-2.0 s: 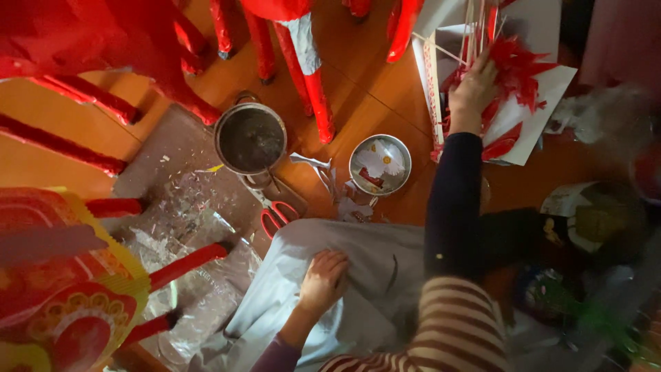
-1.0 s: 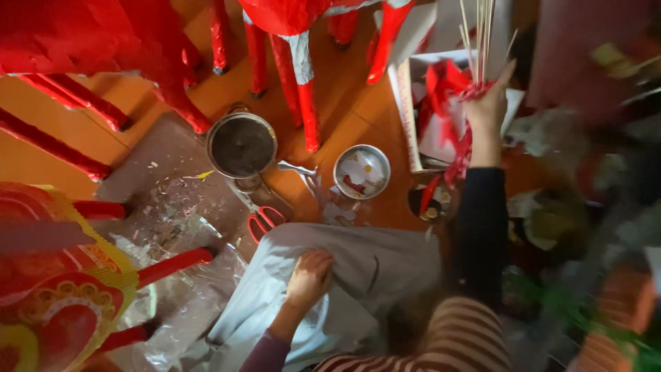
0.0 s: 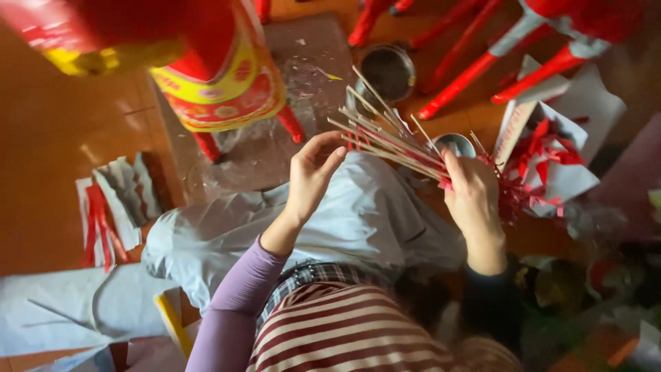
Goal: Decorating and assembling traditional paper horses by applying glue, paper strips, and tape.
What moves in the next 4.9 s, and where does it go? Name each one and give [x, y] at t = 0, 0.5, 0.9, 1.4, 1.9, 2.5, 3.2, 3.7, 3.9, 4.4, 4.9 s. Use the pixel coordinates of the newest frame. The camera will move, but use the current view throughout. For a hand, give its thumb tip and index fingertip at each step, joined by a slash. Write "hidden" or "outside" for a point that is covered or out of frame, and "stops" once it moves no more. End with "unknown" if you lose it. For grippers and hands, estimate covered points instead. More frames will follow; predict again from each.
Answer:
bunch of sticks with red paper fringe: [446, 174] [419, 175] [414, 170] [399, 170] [403, 169] [372, 160] [320, 154] [326, 201] [299, 213] [256, 202] [293, 215]
left hand: [343, 151]/[342, 137] [318, 158]/[323, 154] [314, 168]/[314, 161] [310, 171]/[304, 166] [282, 186]/[266, 165] [342, 214]/[344, 201] [321, 209]/[324, 199] [322, 258]/[316, 249] [310, 273]/[313, 258] [299, 253]/[294, 235] [304, 284]/[312, 270]
right hand: [448, 179]/[446, 149] [429, 180]/[417, 152] [431, 169]/[407, 144] [410, 168]/[387, 143] [388, 170]/[376, 155] [376, 201]/[363, 175] [378, 153]/[363, 137] [393, 144]/[389, 142] [365, 180]/[359, 180] [282, 221]/[269, 200] [278, 156]/[234, 100]

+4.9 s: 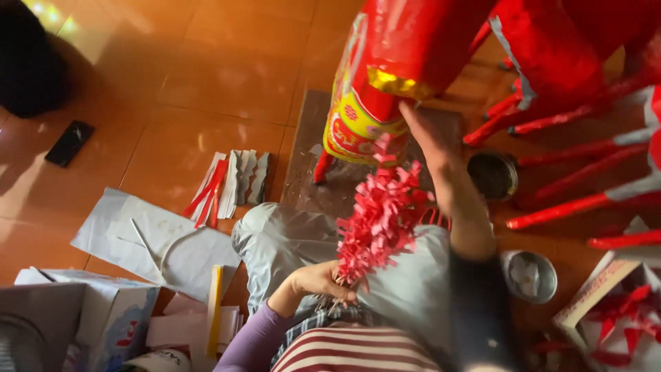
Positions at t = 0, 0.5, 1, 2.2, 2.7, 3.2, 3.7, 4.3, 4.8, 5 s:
bunch of sticks with red paper fringe: [374, 234] [378, 247] [377, 230] [371, 224] [279, 173] [293, 162] [194, 165] [170, 158] [207, 163] hidden
small red paper scrap: [400, 235] [400, 235] [400, 235] [400, 235] [400, 235] [400, 235] [400, 235] [400, 235] [400, 231] [449, 235]
left hand: [355, 296]/[366, 288] [358, 297]/[366, 287] [358, 289]/[370, 279] [355, 277]/[366, 266] [322, 210]/[320, 197] [333, 220]/[329, 205] [202, 218]/[195, 208] [190, 190]/[174, 174] [340, 254]/[341, 254] [331, 293]/[326, 292]
right hand: [442, 169]/[416, 123] [424, 191]/[374, 172] [474, 150]/[439, 127] [443, 182]/[397, 142] [311, 269]/[315, 228] [324, 243]/[321, 230] [334, 274]/[330, 253] [358, 258]/[357, 241] [382, 240]/[385, 242] [427, 242]/[426, 244]

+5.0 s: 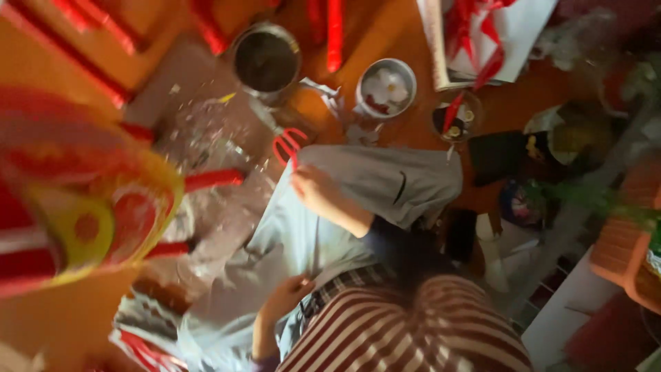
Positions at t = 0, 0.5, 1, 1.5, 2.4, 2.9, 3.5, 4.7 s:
small red paper scrap: [294, 163] [403, 102] [391, 103] stops
stack of white paper sheets: [503, 36] [503, 36] [503, 36] [481, 42] [463, 24] [462, 39] [462, 28] [456, 15]
left hand: [312, 286]/[311, 287] [310, 212]/[311, 201] [337, 205]/[340, 188] [338, 203]/[339, 188] [338, 198]/[339, 183] [340, 199]/[341, 183] [338, 196]/[339, 180] [316, 178]/[325, 185]
right hand: [294, 187]/[296, 188] [389, 118]/[396, 110] [406, 91]/[418, 73] [480, 81]/[489, 79] [435, 56]/[451, 36] [473, 48]/[469, 50] [464, 28]/[481, 13] [443, 43]/[444, 44]

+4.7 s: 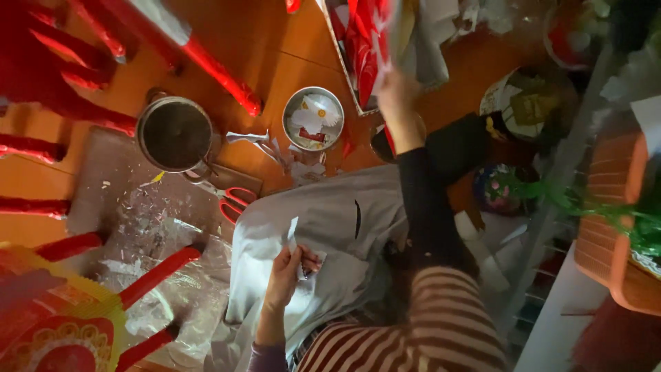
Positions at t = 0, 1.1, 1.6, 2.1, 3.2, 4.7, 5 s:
long blue paper strip with white back: [295, 244] [294, 246] [293, 245] [294, 242] [289, 244] [256, 296] [231, 316]
stack of white paper sheets: [388, 39] [369, 34] [363, 33] [387, 32] [390, 35] [369, 119] [369, 119]
left hand: [296, 249]/[307, 252] [298, 254]/[309, 256] [297, 253]/[308, 254] [298, 250]/[309, 252] [294, 252]/[305, 256] [244, 287]/[257, 284] [235, 327]/[240, 323]
right hand: [386, 68]/[389, 68] [383, 53]/[422, 40] [375, 49]/[388, 43] [395, 40]/[401, 34] [402, 48]/[402, 55] [279, 221]/[272, 215] [231, 320]/[227, 313]

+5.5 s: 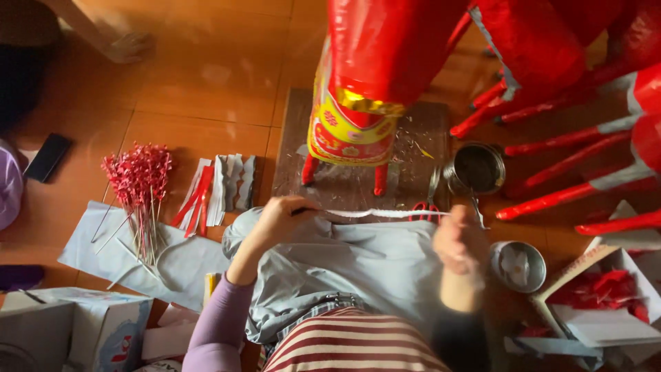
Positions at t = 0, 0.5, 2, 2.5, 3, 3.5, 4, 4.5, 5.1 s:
long blue paper strip with white back: [374, 213] [438, 185] [392, 106] [372, 92] [363, 91] [320, 103] [343, 98] [398, 85] [408, 93]
left hand: [312, 214]/[314, 207] [267, 192]/[270, 184] [219, 49]/[228, 58] [290, 34]/[294, 41] [326, 27]/[331, 27] [321, 37]/[329, 25] [322, 29]/[328, 15] [355, 8]/[359, 11] [356, 28]/[356, 31]
right hand: [460, 227]/[456, 213] [572, 191]/[550, 182] [577, 125]/[580, 141] [465, 72]/[464, 72] [412, 44]/[412, 32] [401, 36]/[398, 40] [405, 57]/[403, 40] [426, 76]/[430, 52] [425, 74]/[428, 52]

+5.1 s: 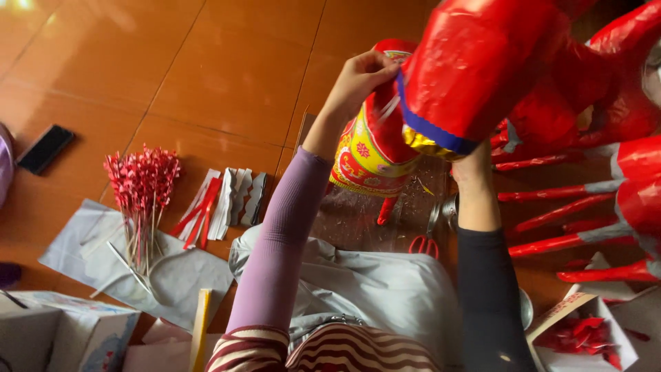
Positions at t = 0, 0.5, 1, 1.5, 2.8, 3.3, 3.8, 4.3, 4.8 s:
long blue paper strip with white back: [434, 133] [392, 133] [372, 129] [355, 138] [370, 142] [377, 144] [380, 141] [386, 136] [404, 137]
left hand: [395, 67]/[393, 70] [379, 74]/[382, 66] [348, 97]/[359, 85] [334, 100]/[345, 91] [347, 96]/[359, 87] [352, 90]/[370, 83] [351, 88]/[366, 81] [361, 63]/[378, 59] [344, 73]/[367, 78]
right hand: [454, 118]/[457, 99] [444, 120]/[438, 104] [440, 122]/[438, 90] [464, 175]/[460, 173] [435, 93]/[429, 78] [422, 98]/[419, 86] [433, 118]/[417, 108] [442, 120]/[434, 104] [462, 137]/[462, 110]

